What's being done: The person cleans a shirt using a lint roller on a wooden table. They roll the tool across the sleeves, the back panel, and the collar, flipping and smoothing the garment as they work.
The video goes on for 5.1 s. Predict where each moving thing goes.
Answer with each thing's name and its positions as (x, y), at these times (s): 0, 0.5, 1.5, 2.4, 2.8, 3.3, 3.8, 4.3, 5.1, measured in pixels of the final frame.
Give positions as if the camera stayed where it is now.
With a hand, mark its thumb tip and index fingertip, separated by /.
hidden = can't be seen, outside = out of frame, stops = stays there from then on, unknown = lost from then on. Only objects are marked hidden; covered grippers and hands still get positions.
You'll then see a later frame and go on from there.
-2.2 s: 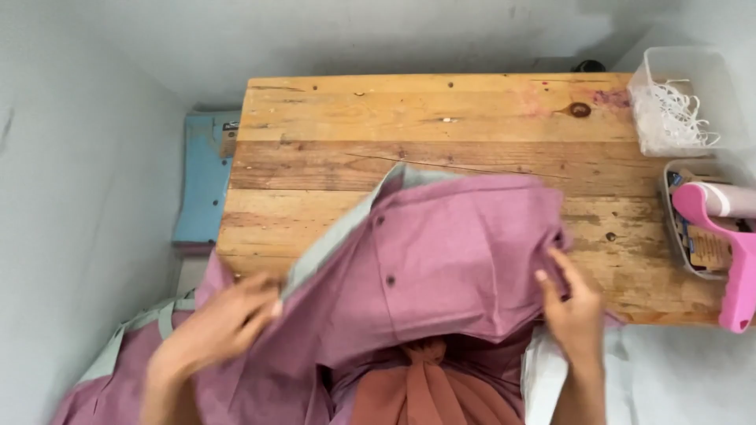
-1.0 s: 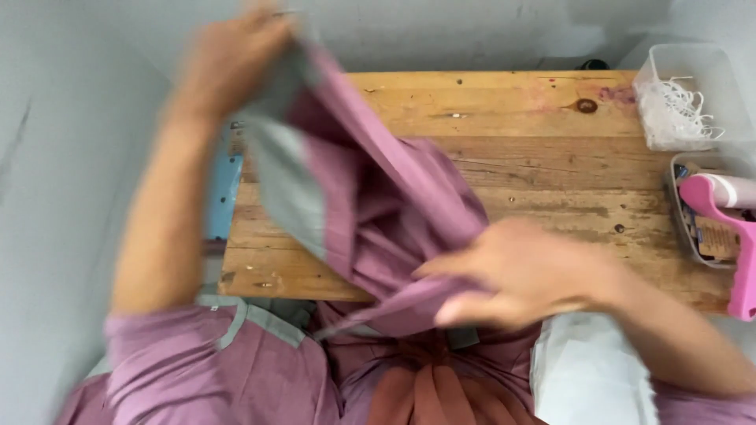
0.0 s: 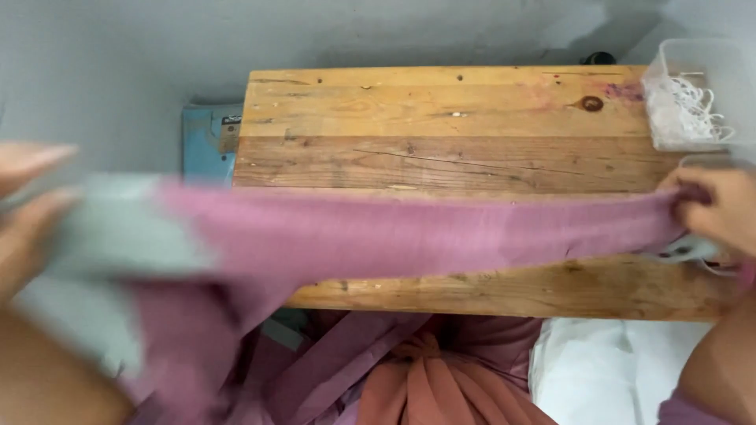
purple shirt with grey trim: (260, 242) (335, 195) (333, 201) (330, 205) (297, 214) (327, 202) (310, 208) (327, 206) (324, 208)
pink lint roller: (747, 279) (747, 279) hidden (611, 185) (333, 176) (602, 212) (360, 218) (483, 196) (543, 208)
left hand: (135, 146)/(128, 137) (255, 118)/(256, 129) (281, 120)/(270, 123) (269, 126)/(257, 132) stops
right hand: (680, 212)/(664, 200) (558, 210)/(575, 177) unknown

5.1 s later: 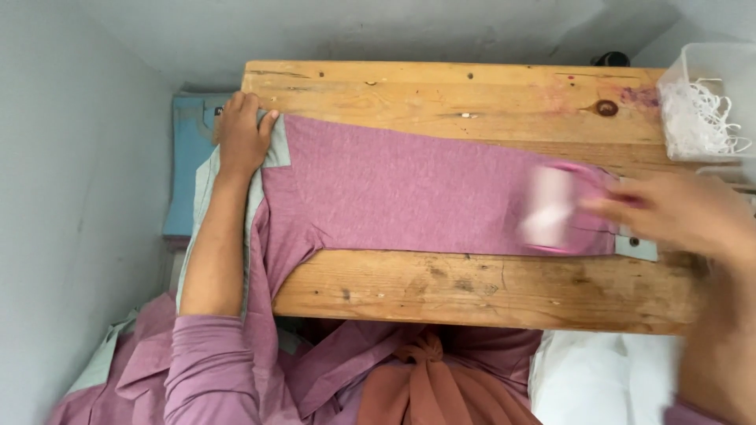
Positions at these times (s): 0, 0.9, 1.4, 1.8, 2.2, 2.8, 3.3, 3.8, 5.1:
pink lint roller: (565, 209) (475, 158) (456, 153) (508, 174) (409, 213) (351, 134) (544, 162) (432, 144) (642, 243)
right hand: (581, 208)/(589, 220) (496, 159)/(502, 170) (474, 149)/(474, 149) (539, 174)/(524, 173) (427, 208)/(436, 222) (371, 133)/(376, 139) (563, 145)/(576, 172) (458, 137)/(466, 148) (652, 233)/(670, 254)

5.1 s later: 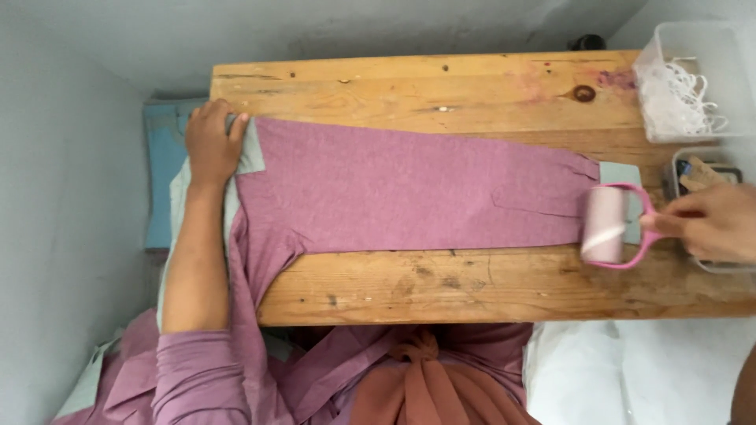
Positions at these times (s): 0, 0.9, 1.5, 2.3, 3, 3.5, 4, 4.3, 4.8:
purple shirt with grey trim: (313, 201) (299, 206) (311, 211) (308, 203) (309, 202) (309, 195) (352, 292) (327, 325) (477, 293)
pink lint roller: (619, 226) (316, 186) (300, 157) (315, 150) (342, 128) (612, 248) (722, 202) (726, 213) (726, 213)
left hand: (244, 116)/(234, 120) (250, 114)/(233, 118) (251, 115)/(236, 117) (247, 113)/(231, 116) (246, 112)/(230, 117) (240, 111)/(228, 115) (331, 258)/(328, 263) (478, 297)/(470, 286) (363, 324)/(351, 313)
right hand: (627, 216)/(646, 235) (369, 208)/(353, 195) (346, 185)/(331, 166) (341, 178)/(333, 165) (364, 152)/(363, 146) (647, 276)/(644, 249) (695, 220)/(719, 196) (428, 303)/(418, 250) (614, 228)/(609, 224)

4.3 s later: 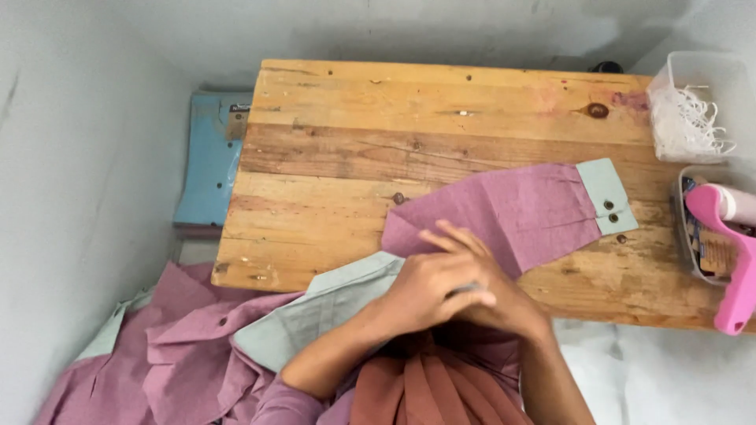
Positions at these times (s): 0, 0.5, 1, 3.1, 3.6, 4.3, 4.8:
purple shirt with grey trim: (343, 313) (489, 300) (516, 372) (538, 272) (533, 242) (541, 241) (553, 223)
pink lint roller: (730, 230) (730, 230) (730, 230) (730, 230) (730, 230) (466, 177) (292, 142)
left hand: (490, 298)/(483, 288) (375, 320)/(364, 308) (446, 353)/(448, 344) (288, 235)/(280, 216) (316, 141)/(303, 128) (252, 166)/(231, 169) (250, 138)/(238, 159)
right hand: (440, 306)/(435, 253) (628, 248)/(623, 245) (551, 406)/(550, 362) (754, 244)/(747, 217) (643, 169)/(626, 152) unknown

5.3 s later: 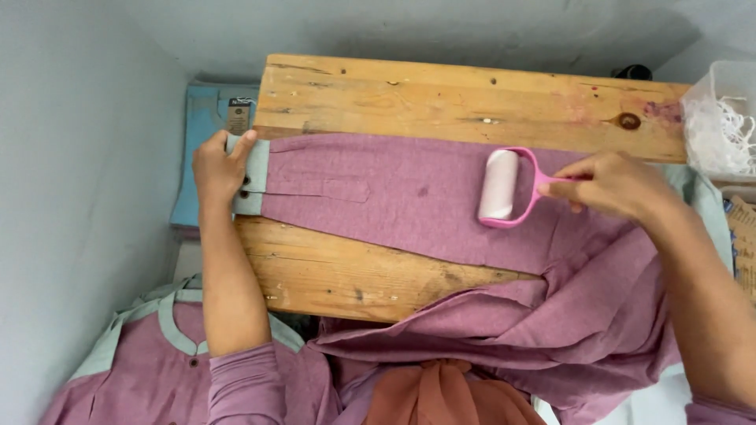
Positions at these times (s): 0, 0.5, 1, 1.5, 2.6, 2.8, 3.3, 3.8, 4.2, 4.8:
purple shirt with grey trim: (555, 248) (569, 234) (549, 253) (546, 251) (555, 269) (546, 257) (539, 260) (550, 240) (548, 270) (557, 247)
pink lint roller: (514, 188) (373, 159) (648, 185) (529, 165) (535, 224) (506, 212) (490, 214) (343, 187) (478, 238) (400, 194)
left hand: (252, 129)/(220, 158) (249, 137)/(234, 158) (239, 132)/(222, 158) (237, 134)/(227, 155) (245, 131)/(227, 154) (244, 131)/(228, 153) (239, 130)/(223, 153) (238, 135)/(236, 149) (231, 132)/(232, 144) (228, 132)/(228, 144)
right hand: (533, 179)/(551, 197) (383, 153)/(407, 163) (634, 180)/(658, 206) (514, 167)/(514, 162) (549, 217)/(579, 248) (519, 210)/(533, 224) (500, 216)/(497, 222) (365, 195)/(373, 195) (481, 223)/(478, 223) (403, 201)/(413, 203)

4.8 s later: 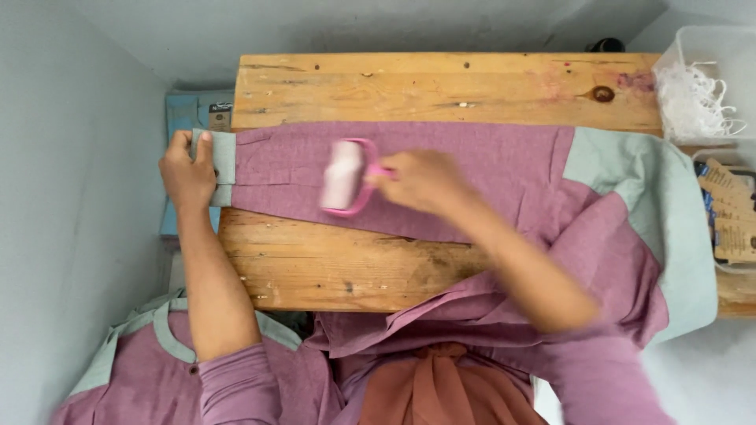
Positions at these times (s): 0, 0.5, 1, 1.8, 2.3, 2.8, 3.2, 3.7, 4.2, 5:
purple shirt with grey trim: (537, 224) (520, 228) (543, 209) (563, 214) (518, 230) (515, 226) (516, 237) (499, 227) (509, 228) (533, 264)
pink lint roller: (353, 177) (578, 194) (332, 134) (360, 128) (601, 154) (256, 156) (537, 184) (387, 154) (563, 181) (492, 225)
left hand: (201, 136)/(202, 148) (200, 135)/(193, 157) (205, 137)/(200, 156) (196, 142)/(193, 151) (192, 140)/(193, 153) (197, 140)/(196, 151) (193, 137)/(188, 152) (178, 144)/(185, 153) (182, 141)/(187, 147) (178, 143)/(183, 139)
right hand: (376, 189)/(387, 191) (596, 184)/(629, 209) (351, 130)/(367, 142) (387, 125)/(389, 133) (542, 136)/(534, 124) (280, 158)/(300, 169) (557, 178)/(565, 202) (409, 154)/(427, 171) (571, 175)/(598, 198) (522, 227)/(522, 230)

